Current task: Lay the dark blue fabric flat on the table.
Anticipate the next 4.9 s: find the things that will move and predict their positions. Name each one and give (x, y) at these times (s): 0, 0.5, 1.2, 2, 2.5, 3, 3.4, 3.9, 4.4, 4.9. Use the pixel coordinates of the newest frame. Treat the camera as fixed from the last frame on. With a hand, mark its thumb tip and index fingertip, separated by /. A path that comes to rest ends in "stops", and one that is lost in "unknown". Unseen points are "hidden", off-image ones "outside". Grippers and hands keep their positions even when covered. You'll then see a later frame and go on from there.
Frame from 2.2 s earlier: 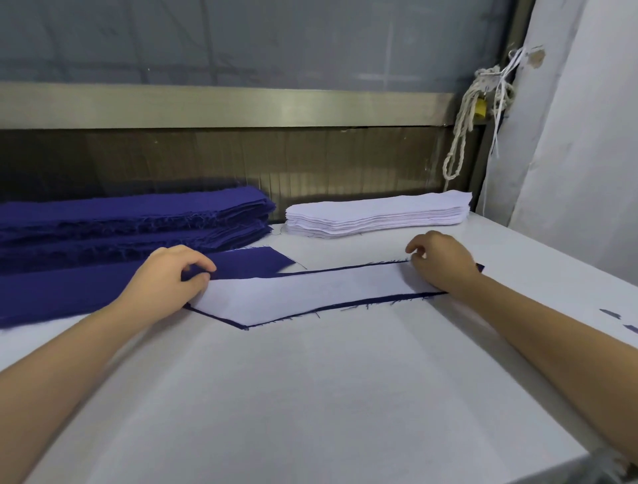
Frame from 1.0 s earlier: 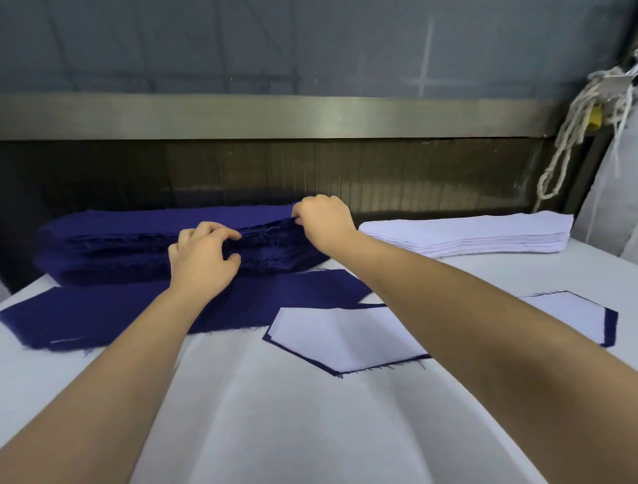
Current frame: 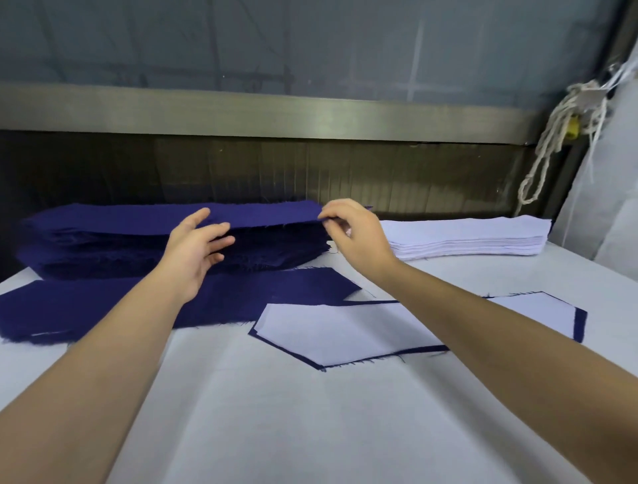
dark blue fabric strip: (189, 215) (299, 252) (422, 311) (471, 350) (461, 346) (456, 351) (454, 349) (442, 342) (446, 346) (451, 348)
left hand: (227, 225)/(210, 206) (239, 236)/(237, 231) (261, 260)/(268, 245) (269, 291)/(273, 290) (272, 301)/(285, 297) (280, 320)/(293, 318) (277, 327)/(289, 312) (279, 325)/(283, 291) (289, 307)/(291, 259) (266, 316)/(294, 302)
right hand: (331, 222)/(319, 220) (425, 260)/(415, 259) (499, 266)/(493, 275) (527, 289)/(524, 297) (531, 296)/(518, 295) (541, 302)/(527, 305) (543, 303)/(537, 308) (529, 299)/(540, 297) (526, 299)/(538, 286) (522, 285)/(538, 287)

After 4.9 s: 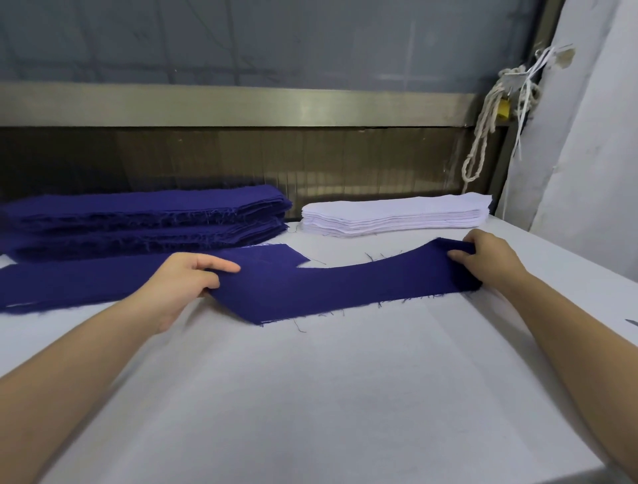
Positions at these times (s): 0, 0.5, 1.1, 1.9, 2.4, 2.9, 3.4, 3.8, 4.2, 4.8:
dark blue fabric strip: (341, 286) (254, 253) (147, 267) (140, 269) stops
dark blue fabric strip: (155, 202) (155, 202) (155, 202) (155, 202) (141, 196) (161, 196) (258, 249) (303, 270) (321, 274) (325, 280)
left hand: (216, 283)/(240, 269) (143, 250)/(142, 230) (2, 278)/(18, 259) (92, 219)/(84, 196) (165, 215)/(168, 202) (161, 217)/(162, 207) (201, 249)/(233, 250) (228, 271)/(271, 260) (248, 280)/(261, 286) (267, 284)/(280, 277)
right hand: (450, 251)/(463, 251) (383, 238)/(390, 218) (287, 243)/(284, 227) (243, 198)/(234, 192) (236, 178)/(235, 180) (270, 196)/(264, 200) (371, 218)/(362, 243) (393, 243)/(410, 263) (403, 251)/(410, 253) (374, 262)/(387, 249)

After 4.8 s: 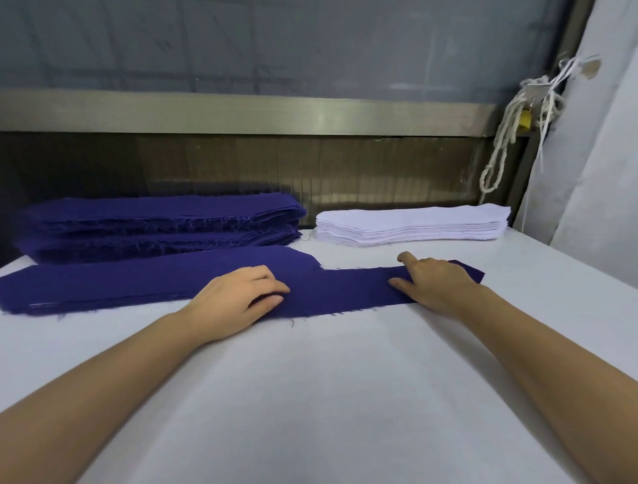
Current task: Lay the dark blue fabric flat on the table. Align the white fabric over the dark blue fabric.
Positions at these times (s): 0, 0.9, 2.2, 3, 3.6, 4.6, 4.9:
dark blue fabric strip: (339, 290) (346, 301) (349, 311) stops
white fabric strip: (414, 216) (414, 216) (416, 214) (413, 213) (411, 212) (353, 221) (342, 239)
left hand: (281, 294)/(294, 286) (288, 286)/(293, 282) (299, 234)/(303, 231) (299, 234)/(303, 230) (305, 232)/(308, 213) (262, 216)/(265, 211) (245, 245)/(258, 233)
right hand: (389, 274)/(402, 260) (400, 264)/(412, 241) (354, 216)/(357, 228) (344, 206)/(344, 209) (352, 199)/(344, 199) (379, 227)/(368, 220) (406, 232)/(397, 227)

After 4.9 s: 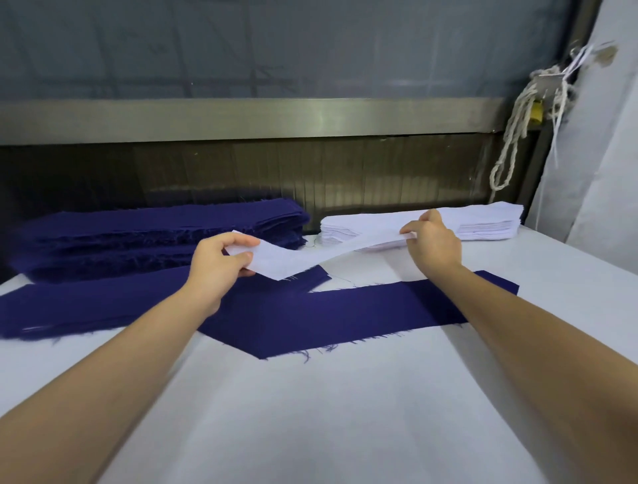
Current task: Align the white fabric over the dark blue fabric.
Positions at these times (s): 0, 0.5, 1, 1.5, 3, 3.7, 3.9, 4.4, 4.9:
white fabric strip: (349, 245) (346, 286) (357, 304) (356, 302) (358, 309) stops
white fabric strip: (399, 219) (399, 219) (399, 219) (399, 219) (399, 219) (399, 219) (399, 219) (399, 219) (420, 216)
left hand: (248, 256)/(261, 243) (244, 292)/(256, 275) (241, 298)/(252, 288) (240, 296)/(254, 290) (237, 315)/(255, 307) (252, 289)/(249, 299) (266, 271)/(264, 277) (301, 249)/(304, 252) (302, 254)/(306, 256)
right hand: (417, 235)/(406, 230) (467, 260)/(443, 260) (471, 265)/(458, 272) (476, 286)/(459, 274) (495, 284)/(469, 287) (468, 270)/(466, 256) (416, 251)/(406, 234) (371, 226)/(369, 228) (383, 216)/(375, 219)

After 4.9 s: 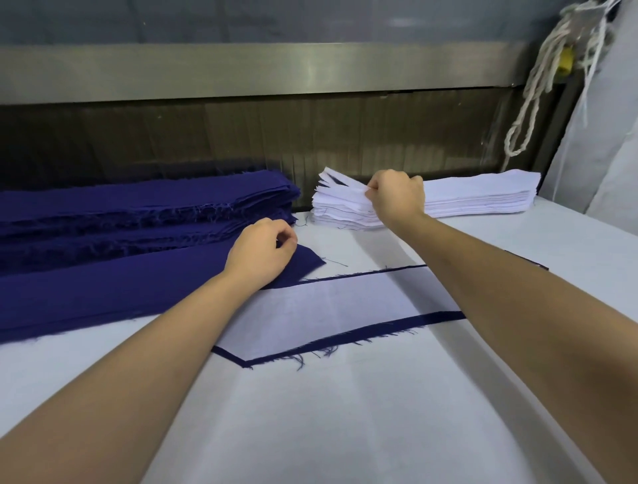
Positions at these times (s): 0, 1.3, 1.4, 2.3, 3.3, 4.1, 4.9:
white fabric strip: (431, 187) (373, 210) (377, 213) (349, 275) (357, 299) stops
left hand: (291, 235)/(295, 237) (268, 212)/(277, 217) (265, 219)/(268, 221) (206, 281)/(209, 251) (210, 299)/(221, 287) (206, 301)/(220, 297) (207, 299)/(220, 298)
right hand: (384, 189)/(374, 192) (402, 203)/(391, 198) (423, 198)/(413, 196) (463, 223)/(463, 245) (490, 259)/(488, 224) (520, 250)/(501, 223) (523, 230)/(503, 222)

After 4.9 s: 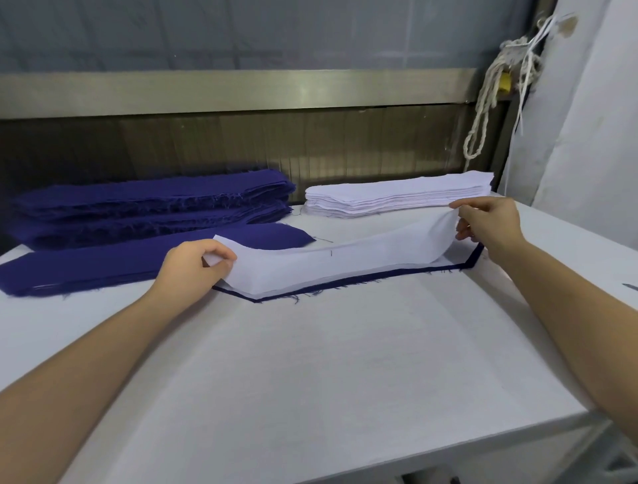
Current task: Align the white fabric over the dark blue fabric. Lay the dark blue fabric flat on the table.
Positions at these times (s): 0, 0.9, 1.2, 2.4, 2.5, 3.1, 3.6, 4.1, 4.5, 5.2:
white fabric strip: (339, 259) (341, 263) (342, 262) (341, 262) (322, 269) stops
dark blue fabric strip: (159, 189) (159, 189) (159, 189) (159, 189) (159, 189) (159, 189) (144, 187) (148, 185) (147, 183) (270, 196)
left hand: (226, 261)/(236, 259) (235, 270)/(235, 266) (234, 269)/(236, 266) (233, 268)/(237, 271) (232, 264)/(236, 268) (224, 198)/(218, 188) (211, 205)/(210, 199) (204, 192)/(197, 176) (191, 179)/(176, 166) (201, 189)/(198, 183)
right hand: (465, 212)/(450, 206) (465, 241)/(455, 235) (467, 241)/(455, 237) (450, 234)/(442, 233) (439, 233)/(432, 233) (261, 187)/(251, 173) (237, 176)/(233, 179) (233, 163)/(228, 164) (240, 166)/(237, 167) (380, 206)/(386, 191)

